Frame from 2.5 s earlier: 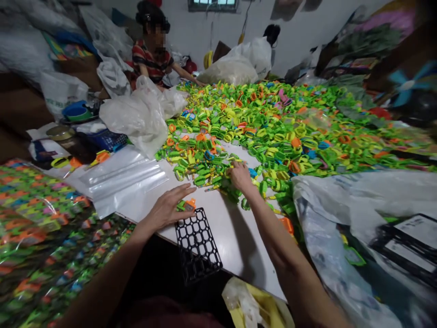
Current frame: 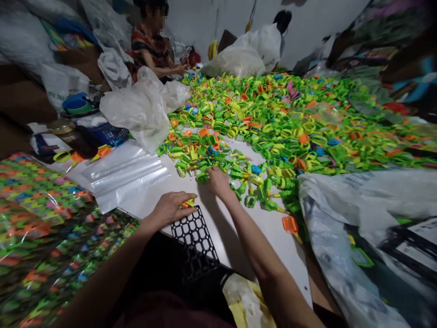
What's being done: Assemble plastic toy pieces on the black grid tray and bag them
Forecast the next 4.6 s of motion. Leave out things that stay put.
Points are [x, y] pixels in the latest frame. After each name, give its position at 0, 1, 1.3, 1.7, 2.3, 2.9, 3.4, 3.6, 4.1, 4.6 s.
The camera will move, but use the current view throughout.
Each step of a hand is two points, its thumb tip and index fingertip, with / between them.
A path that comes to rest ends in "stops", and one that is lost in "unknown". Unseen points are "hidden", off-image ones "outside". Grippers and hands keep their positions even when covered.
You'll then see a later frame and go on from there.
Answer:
black grid tray: [195, 242] [193, 251] [192, 243] [192, 246] [186, 238] [178, 222] [178, 226] [175, 225] [172, 231] [180, 229]
lime green toy piece: hidden [193, 173] [214, 192] [204, 200] [192, 197] hidden hidden hidden hidden hidden
yellow toy piece: hidden hidden hidden hidden hidden hidden [201, 161] [199, 160] [191, 208] [168, 221]
left hand: [196, 211]/[197, 200] [197, 215]/[193, 209] [194, 207]/[192, 200] [194, 209]/[196, 197] [193, 200]/[194, 193] [184, 189]/[185, 182] [182, 189]/[182, 181] [150, 174]/[151, 167] [168, 194]/[169, 184] [168, 195]/[171, 187]
right hand: [209, 182]/[205, 180] [193, 182]/[193, 181] [205, 198]/[202, 199] [196, 209]/[193, 208] [190, 205]/[188, 202] [180, 158]/[179, 154] [199, 166]/[199, 167] [199, 166]/[198, 167] [177, 216]/[181, 217] [163, 222]/[161, 217]

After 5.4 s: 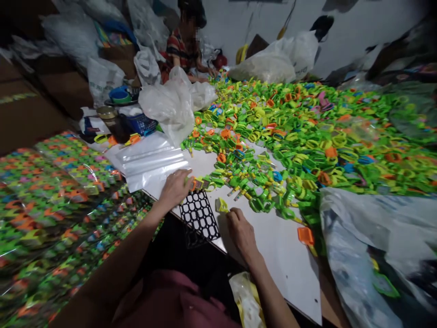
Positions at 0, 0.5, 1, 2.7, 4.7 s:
black grid tray: [199, 217] [190, 218] [196, 214] [192, 213] [183, 206]
yellow toy piece: [221, 206] [200, 203] [194, 182] hidden hidden
green toy piece: hidden hidden hidden [219, 180] [190, 176]
left hand: [190, 175]/[190, 171] [192, 181]/[194, 183] [196, 182]/[193, 173] [195, 179]/[187, 173] [197, 180]/[196, 169]
right hand: [230, 218]/[227, 217] [198, 206]/[197, 204] [186, 200]/[185, 196] [192, 195]/[189, 194] unknown

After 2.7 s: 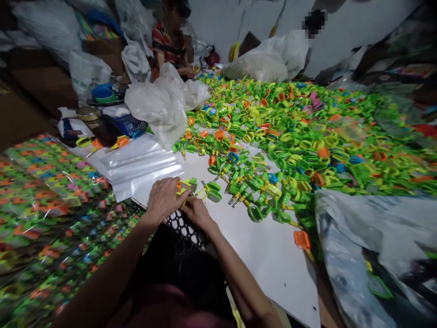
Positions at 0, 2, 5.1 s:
black grid tray: [184, 226] [175, 219] hidden
green toy piece: [214, 187] [182, 184] hidden
left hand: [188, 188]/[179, 180] [190, 188]/[189, 175] unknown

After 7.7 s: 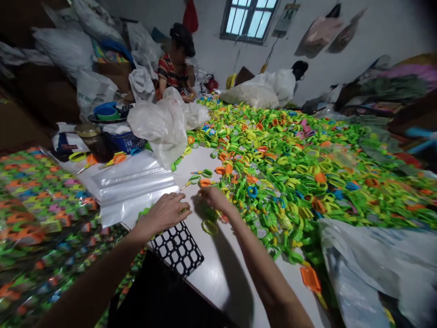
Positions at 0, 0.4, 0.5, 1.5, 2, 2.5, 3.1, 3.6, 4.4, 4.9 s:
black grid tray: [178, 247] [180, 239] [181, 236] [190, 234] [195, 237] [185, 247] [181, 250] [172, 254] [184, 251] [178, 253]
orange toy piece: [205, 184] [210, 170] [219, 198] [170, 231] [165, 224] [160, 229] hidden hidden hidden hidden
blue toy piece: [253, 192] [253, 192] [253, 192] [253, 192] [253, 192] [259, 192] [223, 253] [190, 233] [170, 228] [169, 229]
green toy piece: hidden hidden hidden hidden hidden hidden hidden hidden [224, 195] [203, 238]
left hand: [190, 210]/[188, 211] [192, 204]/[186, 207] [196, 201]/[190, 202] [176, 212]/[179, 197] [178, 223]/[181, 211] [169, 224]/[175, 212] [166, 225]/[174, 219] [168, 228]/[175, 219] [171, 227]/[175, 216] [177, 221]/[184, 216]
right hand: [201, 197]/[198, 199] [207, 185]/[211, 183] [198, 210]/[205, 206] [165, 237]/[164, 233] [163, 241]/[162, 234] [265, 199]/[258, 191] [240, 253]/[228, 243] [175, 242]/[174, 238] [231, 187]/[227, 186] [178, 241]/[181, 238]

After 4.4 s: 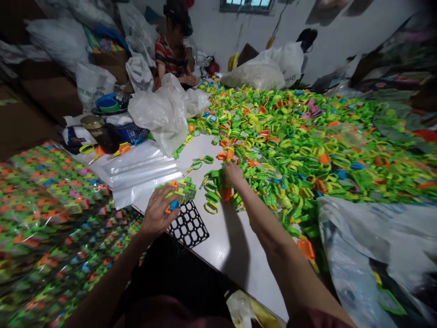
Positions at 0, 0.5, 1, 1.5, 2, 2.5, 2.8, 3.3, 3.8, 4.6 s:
black grid tray: [186, 223] [180, 226] [176, 228] [179, 226] [181, 225] [178, 230] [175, 226] [182, 227] [182, 223] [188, 223]
green toy piece: [224, 178] [204, 214] [180, 200] hidden hidden hidden hidden hidden hidden hidden
green toy piece: [214, 174] [214, 174] [214, 174] [214, 174] [196, 178] [191, 203] [184, 198] hidden hidden hidden
green toy piece: hidden hidden hidden hidden hidden hidden hidden [227, 192] [217, 198] [197, 210]
left hand: [174, 204]/[177, 194] [179, 199]/[185, 195] [183, 205]/[183, 197] [174, 197]/[178, 190] [185, 198]/[187, 192] [185, 198]/[189, 196] [189, 205]/[189, 194] [191, 199]/[191, 185] [193, 196]/[198, 189] [206, 218]/[203, 209]
right hand: [231, 169]/[227, 169] [182, 217]/[184, 215] [179, 214]/[175, 213] [226, 210]/[226, 206] [206, 184]/[206, 180] [186, 210]/[185, 211] [184, 209]/[181, 204] [230, 194]/[230, 197] unknown

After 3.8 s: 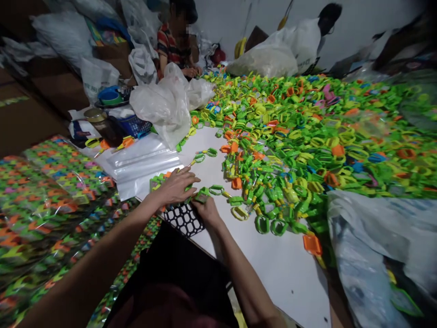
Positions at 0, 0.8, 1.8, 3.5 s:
black grid tray: [183, 216] [189, 215] hidden [184, 203]
green toy piece: [220, 192] [200, 204] hidden hidden
bunch of orange and green toy pieces: hidden hidden [228, 144] [229, 164]
left hand: [195, 190]/[200, 183] [208, 212]/[206, 202] [200, 191]/[198, 191] [170, 169]/[174, 165]

